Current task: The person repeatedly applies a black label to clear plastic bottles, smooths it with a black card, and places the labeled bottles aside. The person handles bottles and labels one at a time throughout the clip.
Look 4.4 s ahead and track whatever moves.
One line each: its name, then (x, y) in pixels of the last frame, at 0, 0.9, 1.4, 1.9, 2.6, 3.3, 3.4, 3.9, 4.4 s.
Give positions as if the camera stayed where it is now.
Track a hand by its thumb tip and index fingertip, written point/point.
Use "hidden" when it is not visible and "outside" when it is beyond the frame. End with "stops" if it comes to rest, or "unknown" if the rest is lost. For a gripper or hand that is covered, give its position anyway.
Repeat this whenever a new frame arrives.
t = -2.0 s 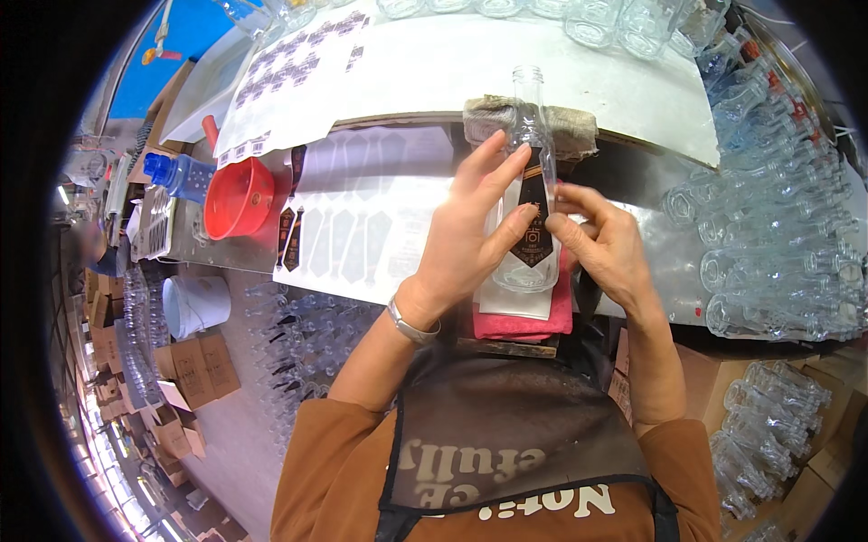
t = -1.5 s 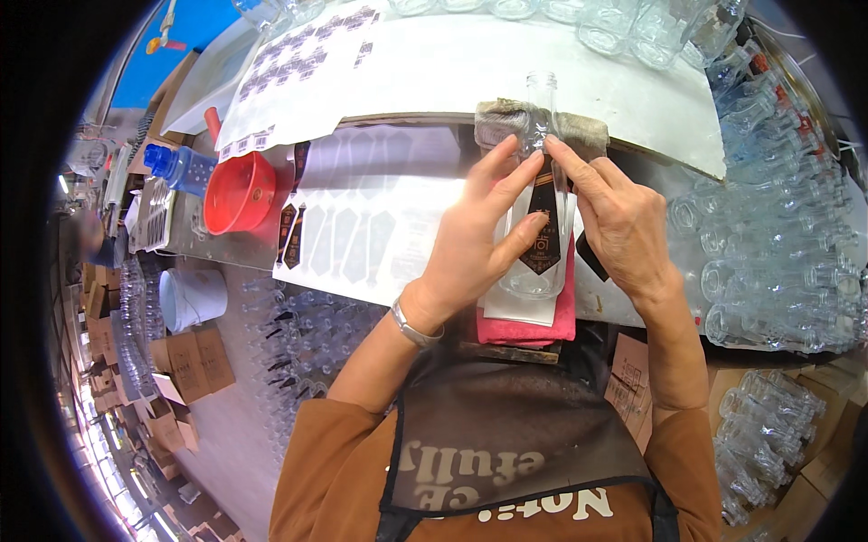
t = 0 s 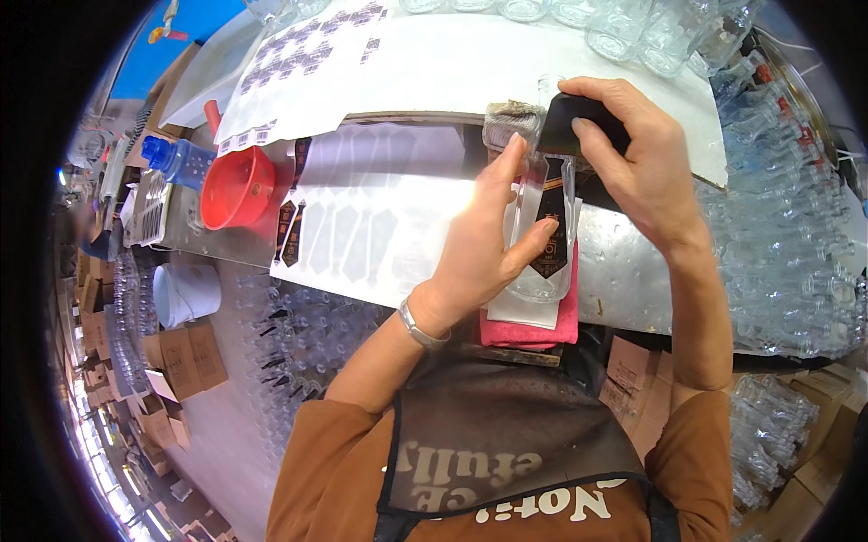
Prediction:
black card: (576, 126) (596, 236) (619, 200) (588, 135) (508, 312) (553, 323) (566, 253) (565, 154) (579, 163)
left hand: (548, 226)/(513, 133) (540, 132)/(537, 176) (537, 215)/(508, 177) (546, 259)/(513, 184) (528, 303)/(496, 202) (514, 295)/(508, 208) (520, 293)/(507, 206) (523, 298)/(499, 207) (517, 220)/(494, 160)
right hand: (593, 111)/(581, 77) (567, 145)/(564, 186) (632, 178)/(616, 155) (590, 146)/(578, 114) (537, 328)/(518, 307) (580, 340)/(574, 322) (581, 296)/(585, 272) (578, 149)/(574, 107) (600, 155)/(617, 116)

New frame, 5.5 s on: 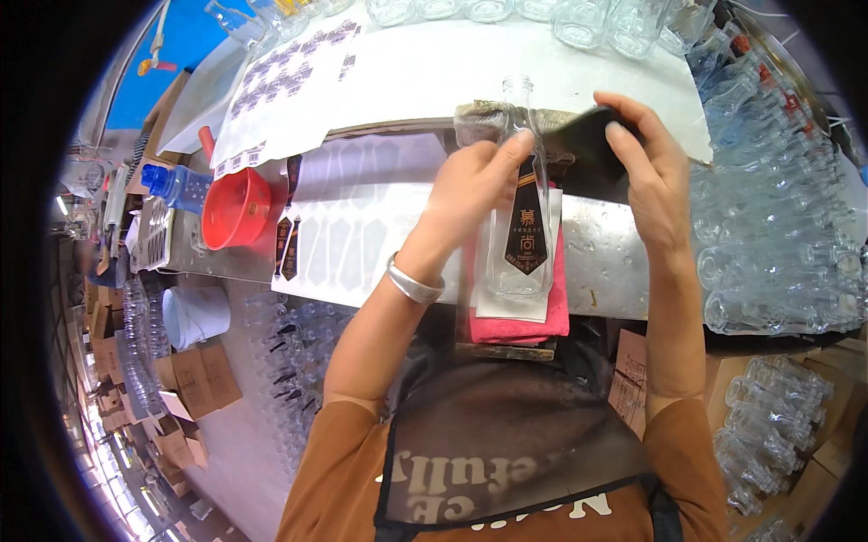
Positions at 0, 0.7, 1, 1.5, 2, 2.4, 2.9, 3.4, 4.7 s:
clear bottle: (521, 194) (519, 198) (519, 194) (523, 195) (527, 183) (522, 194) (532, 195) (528, 187) (540, 195)
black tie-shaped label: (526, 225) (524, 226) (525, 221) (529, 219) (538, 196) (532, 222) (513, 208) (527, 205) (535, 214)
black card: (586, 144) (570, 264) (573, 278) (597, 190) (498, 279) (528, 217) (605, 308) (574, 331) (609, 303)
left hand: (531, 132)/(518, 175) (511, 139)/(526, 165) (510, 149)/(527, 163) (509, 280)/(473, 186) (520, 300)/(475, 214) (515, 300)/(479, 219) (539, 297)/(484, 193) (519, 291)/(489, 213) (312, 152)/(304, 121)
right hand: (615, 115)/(598, 93) (561, 193)/(536, 144) (565, 201)/(542, 151) (619, 161)/(597, 152) (533, 247)/(507, 226) (550, 245)/(535, 225) (611, 232)/(567, 266) (552, 275)/(560, 245) (595, 248)/(600, 220)

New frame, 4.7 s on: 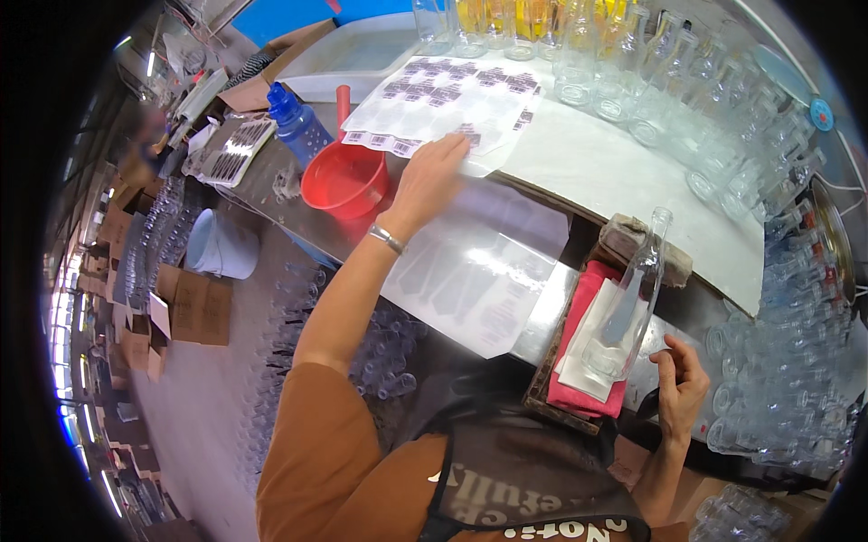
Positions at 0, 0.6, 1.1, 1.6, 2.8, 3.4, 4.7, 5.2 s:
black card: (652, 401) (640, 396) (629, 391) hidden (627, 394) (627, 392) (669, 348) (657, 333)
transparent barcode label: (468, 137) (467, 171) (459, 169) (617, 244) (622, 317) stops
left hand: (460, 173)/(467, 142) (507, 212)/(508, 185) (459, 189)/(451, 154) (592, 268)/(600, 255) (614, 334)/(634, 292) stops
right hand: (658, 356)/(667, 336) (607, 381)/(639, 342) (611, 381)/(636, 343) (610, 379)/(636, 344) (633, 334)/(639, 303) (633, 330)/(640, 302) (696, 324)/(678, 318) (669, 326)/(670, 302)

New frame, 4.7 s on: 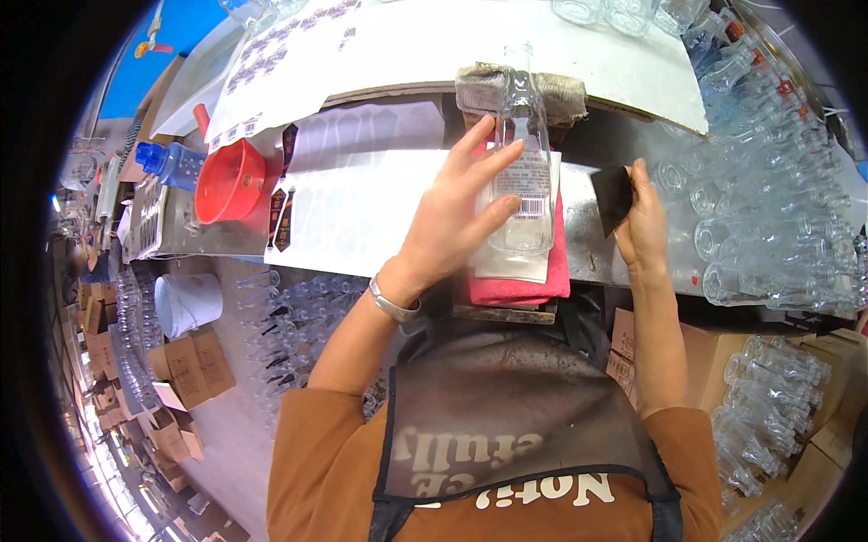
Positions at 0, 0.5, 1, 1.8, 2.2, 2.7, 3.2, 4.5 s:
clear bottle: (521, 157) (519, 157) (523, 158) (522, 148) (521, 156) (521, 148) (521, 142) (256, 391)
black card: (612, 198) (574, 182) (538, 162) (499, 202) (600, 121) (534, 165) (515, 196) (635, 118)
left hand: (517, 202)/(520, 144) (517, 204)/(520, 144) (515, 255)/(477, 144) (524, 260)/(453, 158) (509, 260)/(464, 162) (511, 259)/(460, 162) (487, 253)/(429, 169) (220, 395)/(215, 386)
right hand: (633, 161)/(609, 160) (584, 169)/(576, 141) (555, 134)/(539, 99) (524, 184)/(513, 166) (581, 150)/(571, 131) (550, 149)/(545, 112) (548, 179)/(540, 163) (663, 101)/(630, 99)

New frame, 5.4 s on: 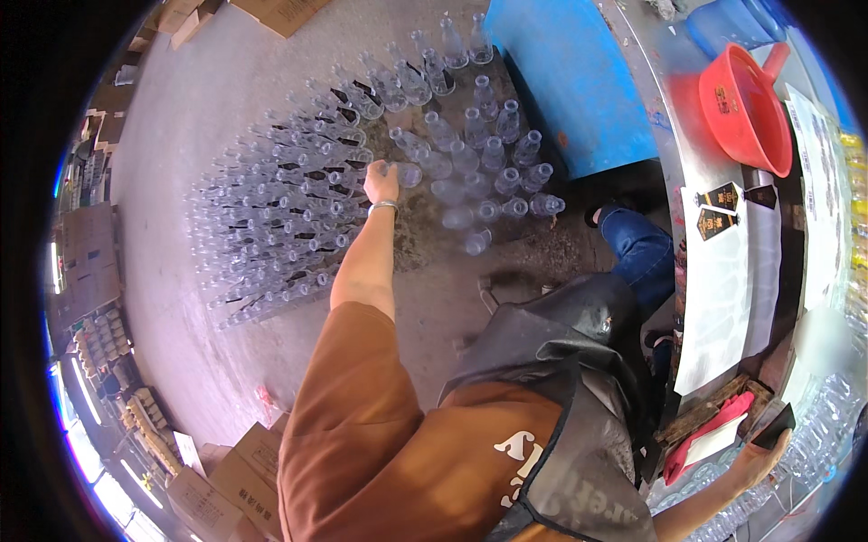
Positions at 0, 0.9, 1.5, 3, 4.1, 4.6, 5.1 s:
black card: (773, 428) (765, 466) (794, 457) (701, 517) (708, 517) stops
left hand: (395, 164)/(382, 162) (482, 79)/(449, 58) (781, 97)/(737, 57) unknown
right hand: (786, 436)/(786, 421) (778, 476)/(781, 463) (819, 458)/(824, 459) (733, 505)/(755, 503) (739, 499)/(765, 497) stops

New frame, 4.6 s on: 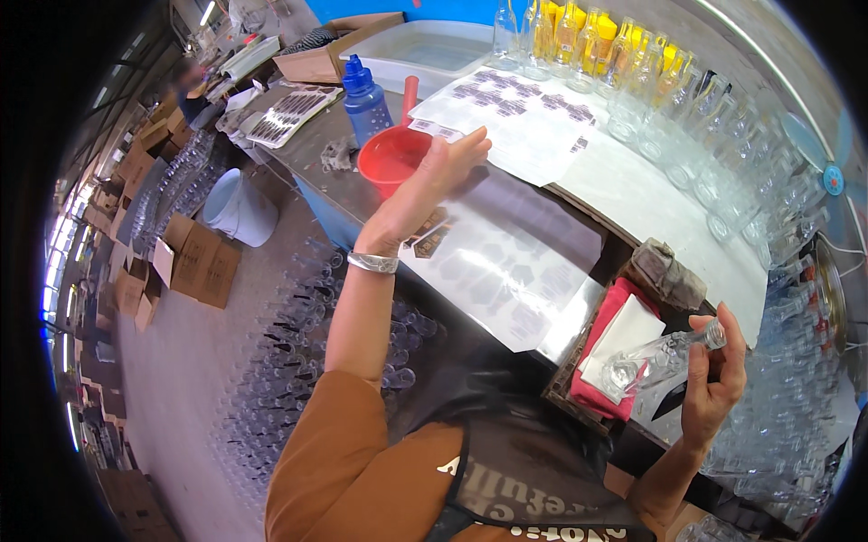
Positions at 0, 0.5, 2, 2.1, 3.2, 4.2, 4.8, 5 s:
black card: (671, 400) (672, 398) (641, 408) (641, 411) (650, 420) (659, 419) (663, 400) (664, 364)
clear bottle: (660, 360) (661, 356) (650, 312) (649, 315) (657, 324) (643, 319) (639, 318) (630, 319)
black tie-shaped label: (430, 243) (430, 243) (430, 243) (430, 243) (430, 243) (543, 265) (655, 333) (646, 333)
left hand: (432, 133)/(484, 131) (268, 119)/(342, 90) (610, 380)/(643, 314) (608, 382)/(643, 318) (548, 321)/(536, 266) (535, 258)/(542, 266) (643, 359)/(653, 342) (644, 347)/(671, 298)
right hand: (695, 344)/(721, 305) (698, 342)/(724, 302) (665, 351)/(670, 328) (658, 362)/(662, 338) (676, 381)/(679, 360) (681, 379)/(682, 362) (678, 348)/(674, 335) (675, 299)/(663, 299)

